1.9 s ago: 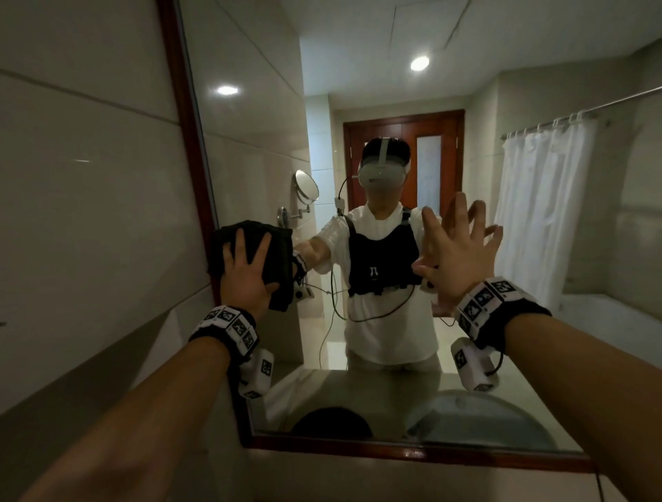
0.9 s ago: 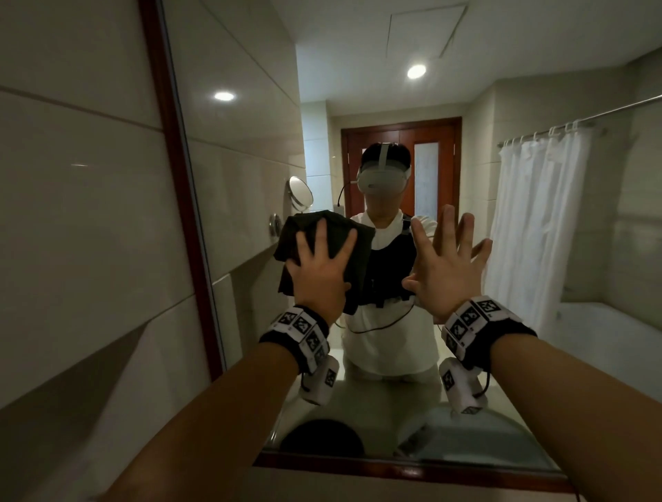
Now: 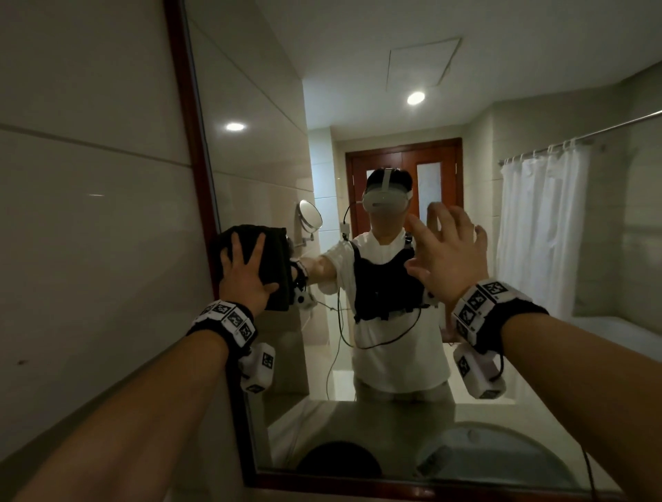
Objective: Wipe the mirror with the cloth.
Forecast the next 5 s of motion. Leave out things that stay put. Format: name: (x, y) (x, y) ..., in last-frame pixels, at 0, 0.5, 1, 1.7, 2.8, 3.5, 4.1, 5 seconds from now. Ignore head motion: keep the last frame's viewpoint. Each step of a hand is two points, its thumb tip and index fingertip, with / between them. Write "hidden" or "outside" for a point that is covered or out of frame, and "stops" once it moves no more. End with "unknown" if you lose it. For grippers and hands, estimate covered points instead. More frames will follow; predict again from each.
dark cloth: (253, 265) (265, 249) (327, 247) (252, 261) (328, 224) (265, 225) (261, 268) (322, 291)
left hand: (275, 287)/(260, 234) (289, 268)/(276, 217) (346, 273)/(349, 218) (274, 284)/(261, 231) (348, 251)/(355, 195) (290, 247)/(277, 193) (283, 286)/(265, 238) (348, 313)/(338, 262)
right hand: (409, 270)/(415, 216) (408, 272)/(419, 208) (406, 269)/(421, 205) (408, 270)/(421, 206) (399, 231)/(414, 171) (400, 230)/(417, 170) (399, 231)/(416, 173) (403, 252)/(415, 200)

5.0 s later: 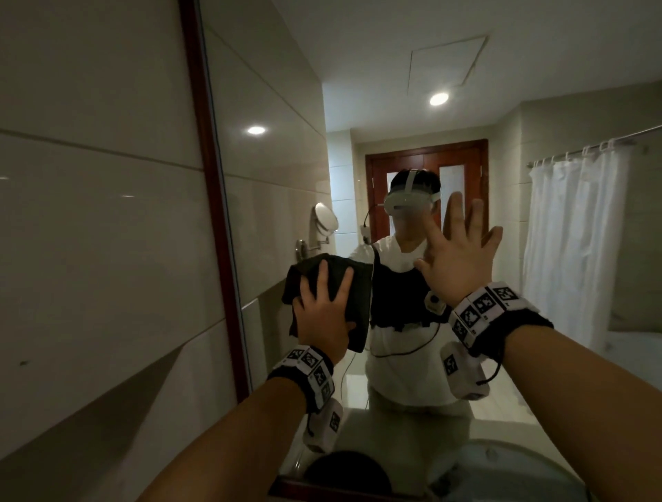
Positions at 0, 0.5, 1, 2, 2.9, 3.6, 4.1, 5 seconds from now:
dark cloth: (330, 298) (291, 309) (268, 237) (253, 187) (333, 159) (251, 160) (337, 195) (290, 231)
left hand: (356, 321)/(347, 268) (319, 335)/(302, 283) (293, 254)/(270, 203) (277, 207)/(260, 163) (355, 187)/(355, 132) (276, 181)/(258, 135) (363, 219)/(360, 169) (297, 256)/(296, 211)
right hand: (415, 260)/(428, 205) (412, 286)/(419, 234) (402, 208)/(408, 159) (399, 186)/(411, 134) (394, 190)/(412, 132) (395, 190)/(412, 134) (396, 191)/(412, 135) (381, 220)/(376, 177)

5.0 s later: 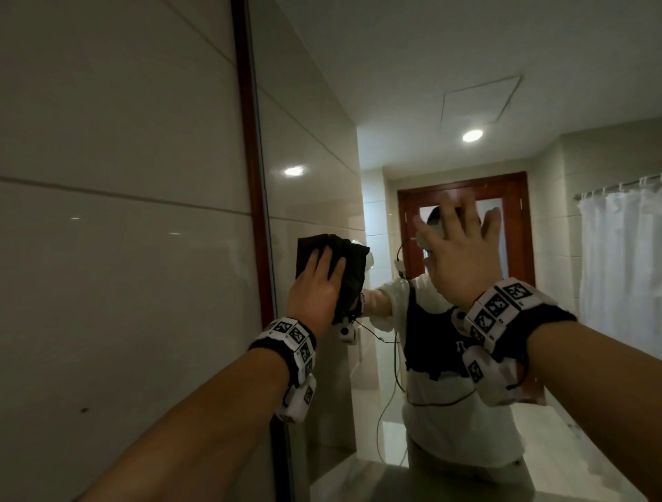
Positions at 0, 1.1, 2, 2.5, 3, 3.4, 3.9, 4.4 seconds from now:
dark cloth: (332, 273) (267, 234) (263, 186) (270, 246) (271, 272) (267, 231) (271, 265) (278, 324)
left hand: (339, 299)/(339, 253) (273, 250)/(269, 219) (272, 202)/(268, 175) (282, 265)/(272, 251) (279, 298)/(271, 275) (275, 252)/(268, 233) (281, 285)/(272, 270) (285, 346)/(279, 325)
right hand: (427, 263)/(421, 219) (366, 262)/(362, 218) (370, 265)/(362, 216) (368, 270)/(361, 219) (365, 315)/(360, 261) (370, 320)/(362, 266) (374, 328)/(364, 291) (387, 383)/(370, 330)

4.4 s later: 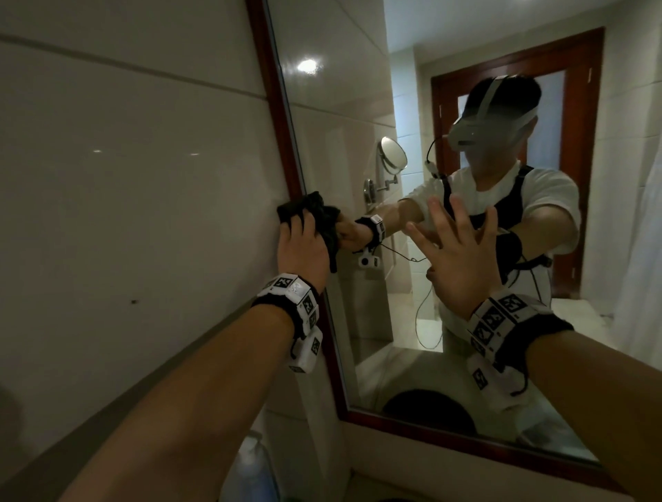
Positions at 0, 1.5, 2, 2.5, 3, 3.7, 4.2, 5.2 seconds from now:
dark cloth: (312, 225) (316, 248) (309, 215) (331, 315) (329, 315) (342, 377) (342, 368) (405, 428)
left hand: (322, 245)/(313, 226) (329, 283)/(319, 250) (326, 253)/(313, 216) (338, 351)/(330, 317) (342, 348)/(333, 313) (352, 418)/(345, 380) (348, 408)/(343, 373) (419, 458)/(405, 426)
right hand: (433, 275)/(414, 222) (431, 280)/(408, 229) (428, 279)/(406, 230) (430, 276)/(406, 242) (441, 346)/(408, 308) (439, 379)/(412, 338) (432, 383)/(411, 344) (465, 461)/(441, 433)

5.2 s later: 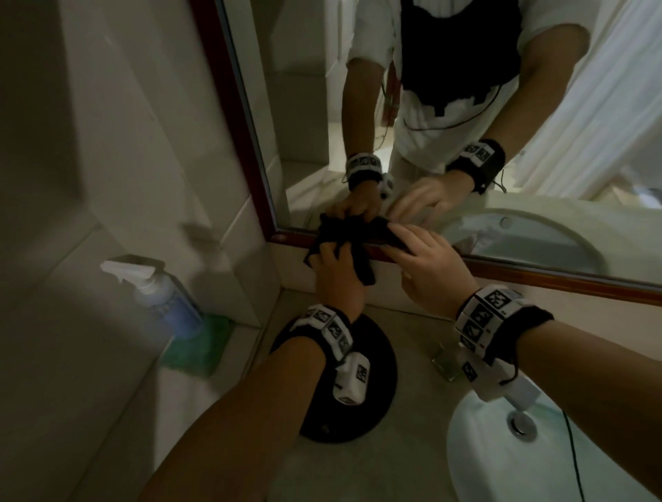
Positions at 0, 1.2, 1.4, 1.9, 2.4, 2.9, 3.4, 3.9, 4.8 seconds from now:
dark cloth: (344, 246) (356, 232) (351, 235) (396, 246) (428, 256) (399, 250) (352, 241) (411, 256) (511, 271)
left hand: (357, 274)/(345, 245) (331, 258)/(342, 231) (305, 250)/(314, 235) (301, 250)/(302, 246) (300, 236)/(300, 245) (302, 252)/(299, 261) (304, 249)/(302, 253) (299, 236)/(299, 245) (347, 252)/(348, 257)
right hand: (410, 273)/(387, 249) (350, 256)/(345, 234) (351, 258)/(345, 241) (391, 259)/(394, 256) (414, 265)/(423, 261) (393, 257)/(400, 262) (350, 262)/(352, 262) (406, 260)/(409, 263) (514, 277)/(517, 274)

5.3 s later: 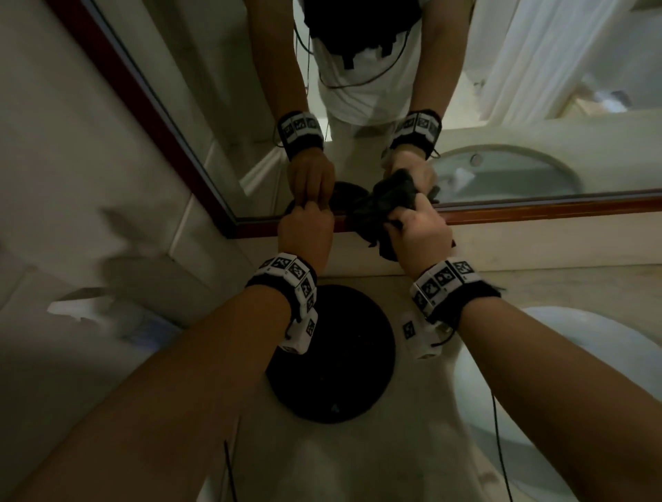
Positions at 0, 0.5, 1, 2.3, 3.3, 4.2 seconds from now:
dark cloth: (389, 217) (436, 212) (574, 205) (475, 208) outside (613, 197)
left hand: (314, 258)/(317, 252) (352, 231)/(349, 232) (422, 216)/(410, 219) (417, 214)/(413, 216) (526, 216)/(516, 204) (512, 227)/(521, 227)
right hand: (388, 228)/(393, 226) (442, 226)/(441, 224) (587, 209)/(578, 204) (482, 217)/(482, 213) outside (616, 210)/(614, 211)

